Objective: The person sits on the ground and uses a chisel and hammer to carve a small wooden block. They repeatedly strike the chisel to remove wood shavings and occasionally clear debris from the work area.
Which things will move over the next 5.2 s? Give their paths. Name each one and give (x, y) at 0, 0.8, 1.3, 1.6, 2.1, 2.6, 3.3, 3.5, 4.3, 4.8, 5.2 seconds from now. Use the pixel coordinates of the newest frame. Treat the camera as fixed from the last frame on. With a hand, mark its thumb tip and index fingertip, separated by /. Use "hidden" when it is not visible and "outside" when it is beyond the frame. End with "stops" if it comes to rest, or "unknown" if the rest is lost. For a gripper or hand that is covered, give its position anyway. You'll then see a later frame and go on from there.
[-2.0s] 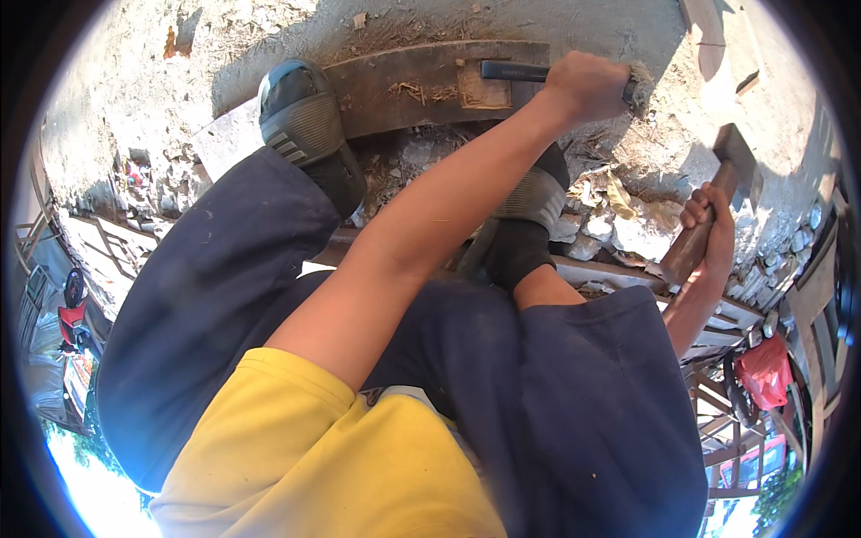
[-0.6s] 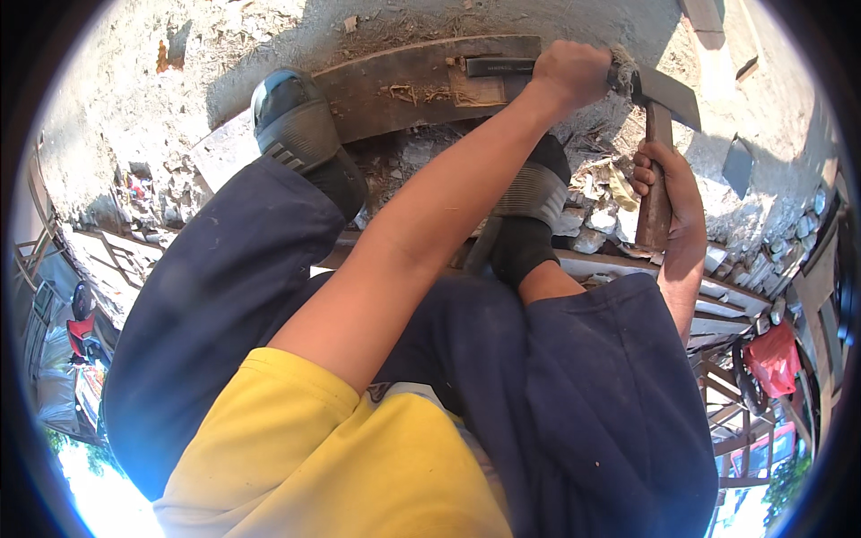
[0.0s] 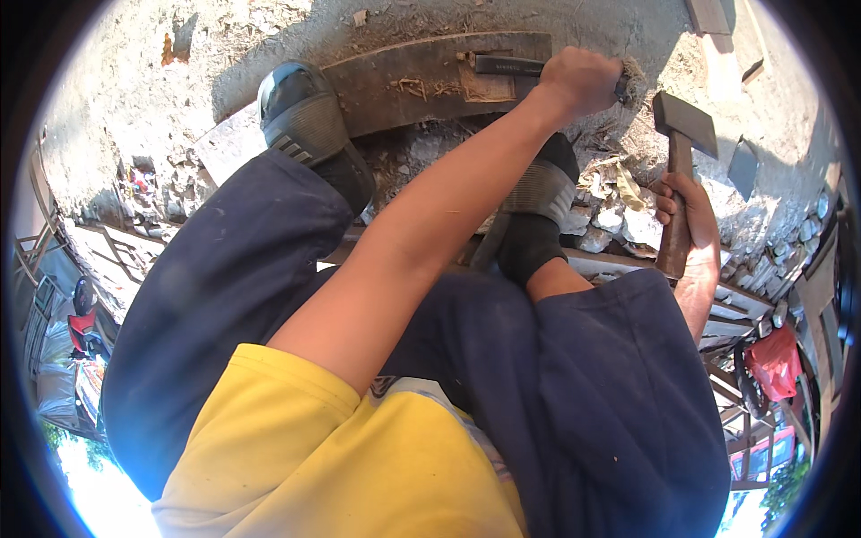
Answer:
steel chisel with frayed wooden handle: (552, 71) (549, 70) (545, 69) (542, 71) outside (136, 80) (561, 85) (549, 77) (542, 87) (542, 79) outside
wooden-handled hatchet (hammer): (679, 172) (687, 160) (689, 172) (627, 173) (597, 157) (593, 151) (602, 171) (603, 171) (640, 184) (635, 173) (606, 171)
left hand: (608, 90)/(606, 78) (608, 89)/(603, 74) (597, 89)/(592, 74) (598, 87)/(589, 68) outside (192, 96)/(183, 54) (619, 119)/(618, 91) (605, 104)/(600, 77) (597, 109)/(593, 88) (596, 110)/(596, 88) outside
right hand: (674, 173)/(673, 176) (677, 148)/(677, 160) (668, 154)/(668, 162) (612, 164)/(612, 168) (586, 149)/(581, 152) (583, 147)/(574, 147) (590, 172)/(580, 172) (591, 172)/(582, 173) (607, 211)/(617, 207) (603, 198)/(610, 198) (587, 185)/(588, 188)

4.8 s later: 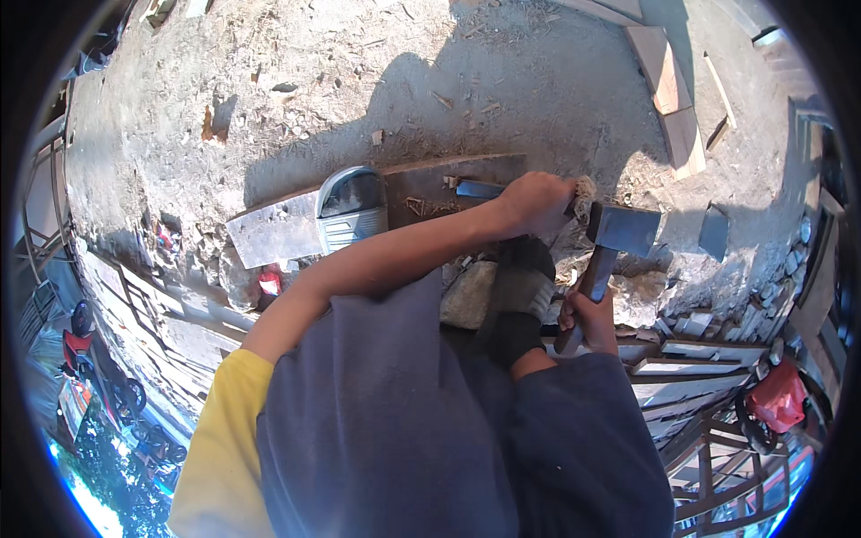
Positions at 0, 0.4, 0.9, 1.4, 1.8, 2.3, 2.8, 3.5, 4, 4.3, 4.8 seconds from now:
steel chisel with frayed wooden handle: (522, 195) (507, 91) (393, 164) (422, 176) (422, 173) (457, 125) (480, 130) (468, 137) (458, 120) (464, 113) (476, 128)
wooden-handled hatchet (hammer): (601, 266) (579, 266) (576, 269) (577, 270) (576, 270) (578, 268) (579, 267) (578, 267) (582, 258) (624, 230) (809, 255)
left hand: (566, 217)/(566, 198) (547, 111)/(539, 105) (443, 189)/(432, 165) (448, 193)/(436, 175) (447, 192)/(430, 178) (510, 91)/(491, 105) (515, 90)/(499, 109) (510, 92)/(499, 99) (492, 96)/(485, 96) (501, 94)/(491, 85) (519, 113)/(509, 94)
right hand: (574, 292)/(581, 291) (563, 281)/(564, 284) (557, 280)/(557, 281) (558, 280)/(559, 281) (558, 280)/(559, 280) (560, 279)/(560, 279) (560, 279)/(561, 278) (561, 278)/(562, 277) (565, 271)/(568, 271) (595, 254)/(603, 253) (749, 273)/(742, 247)

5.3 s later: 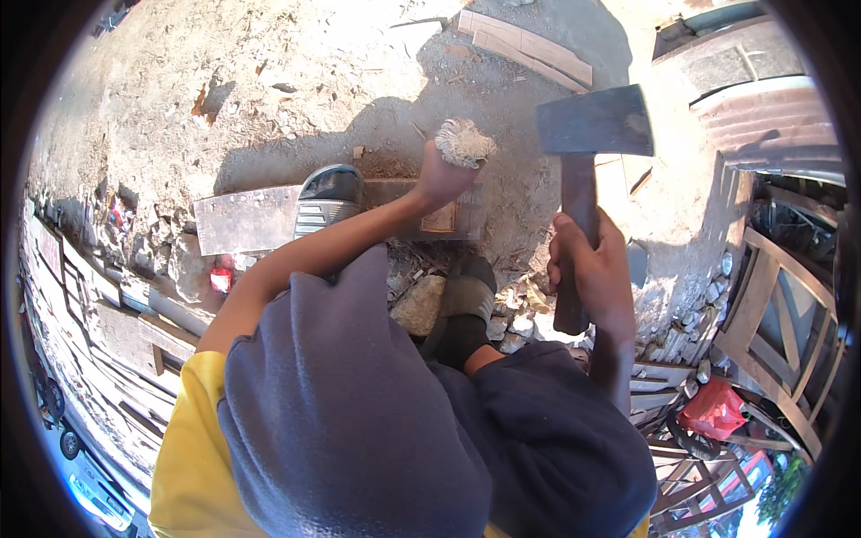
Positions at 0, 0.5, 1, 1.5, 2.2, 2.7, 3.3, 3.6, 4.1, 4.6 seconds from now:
steel chisel with frayed wooden handle: (456, 159) (438, 160) (378, 114) (493, 218) (466, 219) (463, 216) (457, 213) (463, 213) (463, 198) (479, 173)
wooden-handled hatchet (hammer): (580, 195) (513, 187) (532, 259) (520, 270) (553, 276) (552, 275) (550, 263) (618, 264) (594, 258) (550, 256)
left hand: (455, 150)/(452, 143) (484, 147)/(481, 136) (402, 71)/(385, 80) (523, 241)/(528, 219) (502, 236)/(501, 219) (499, 229)/(496, 214) (495, 224)/(492, 210) (493, 223)/(494, 211) (489, 194)/(493, 183) (497, 168)/(492, 158)
right hand: (536, 208)/(534, 212) (503, 211)/(512, 216) (525, 253)/(521, 268) (515, 259)/(511, 269) (547, 278)/(543, 287) (540, 289)/(542, 292) (541, 288)/(543, 286) (602, 259)/(602, 264) (584, 259)/(581, 265) (536, 274)/(539, 272)

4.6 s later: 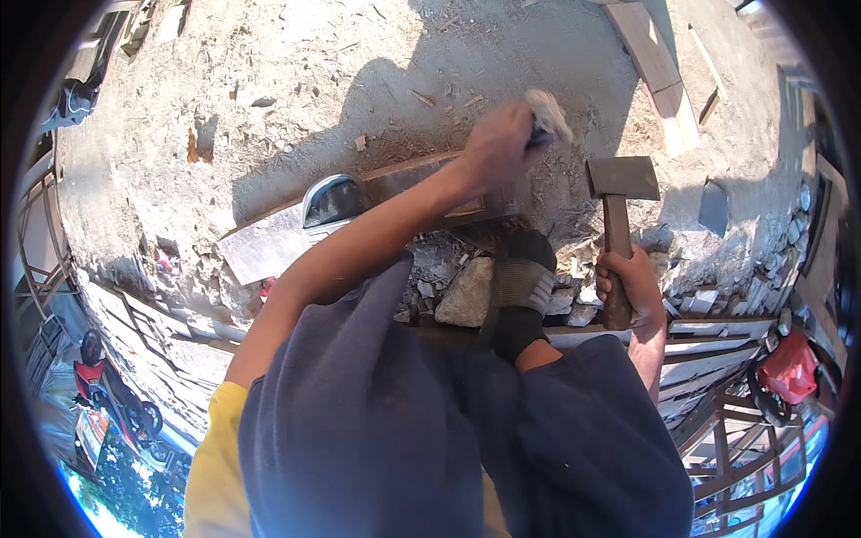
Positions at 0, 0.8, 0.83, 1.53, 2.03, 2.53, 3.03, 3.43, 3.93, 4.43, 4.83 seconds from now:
steel chisel with frayed wooden handle: (514, 137) (399, 170) (401, 169) (399, 161) (412, 180) (401, 72) (397, 190) (415, 214) (405, 223) (430, 163) (428, 146)
wooden-handled hatchet (hammer): (618, 231) (594, 233) stops
left hand: (535, 127)/(526, 114) (439, 186)/(436, 162) (441, 183)/(438, 160) (446, 178)/(427, 154) (441, 186)/(439, 177) (432, 96)/(407, 98) (434, 203)/(454, 162) (442, 227)/(447, 187) (431, 230)/(439, 178) (468, 167)/(463, 150) (461, 132)/(452, 114)
right hand: (601, 257)/(605, 252) (580, 241)/(579, 246) stops

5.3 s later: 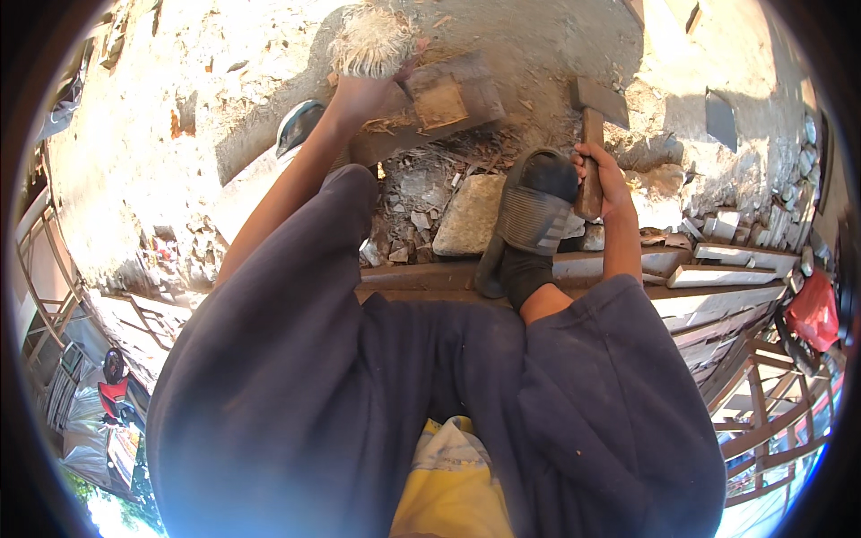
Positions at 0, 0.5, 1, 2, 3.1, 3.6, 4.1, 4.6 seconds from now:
steel chisel with frayed wooden handle: (381, 56) (462, 127) (456, 110) (459, 98) (458, 100) (348, 136) (342, 113) (344, 108)
wooden-handled hatchet (hammer): (592, 139) (592, 134) (598, 133) (640, 164) (641, 203) (587, 150) (583, 159) hidden
left hand: (410, 59)/(415, 33) (495, 133)/(485, 112) (497, 127)/(486, 102) (502, 117)/(496, 86) (490, 122)/(487, 96) (383, 133)/(371, 112) (354, 120)/(353, 105) (361, 109)/(359, 93)
right hand: (579, 143)/(583, 155) (581, 144)/(585, 160) (591, 141)/(591, 146) (584, 202)/(609, 176) (570, 222)/(587, 174) (571, 159)/(567, 180) (578, 151)/(566, 173) unknown

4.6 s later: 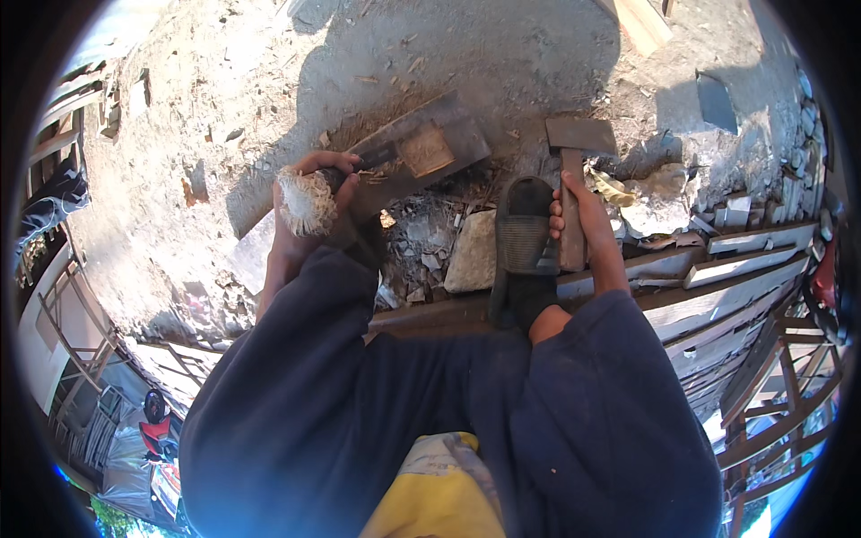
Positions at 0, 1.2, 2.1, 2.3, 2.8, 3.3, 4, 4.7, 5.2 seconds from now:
steel chisel with frayed wooden handle: (336, 179) (478, 35) (510, 111) (510, 112) (503, 98) (509, 102) (512, 103) (511, 100) (503, 102)
wooden-handled hatchet (hammer): hidden (580, 178) (580, 192) (582, 193) (591, 186) (681, 142) (743, 159) (707, 139) (698, 147)
left hand: (352, 177)/(347, 163) (524, 67)/(498, 48) (571, 125)/(547, 91) (571, 123)/(548, 82) (567, 106)/(543, 73) (559, 95)/(548, 76) (563, 103)/(552, 75) (562, 91)/(550, 75) (562, 94)/(548, 82)

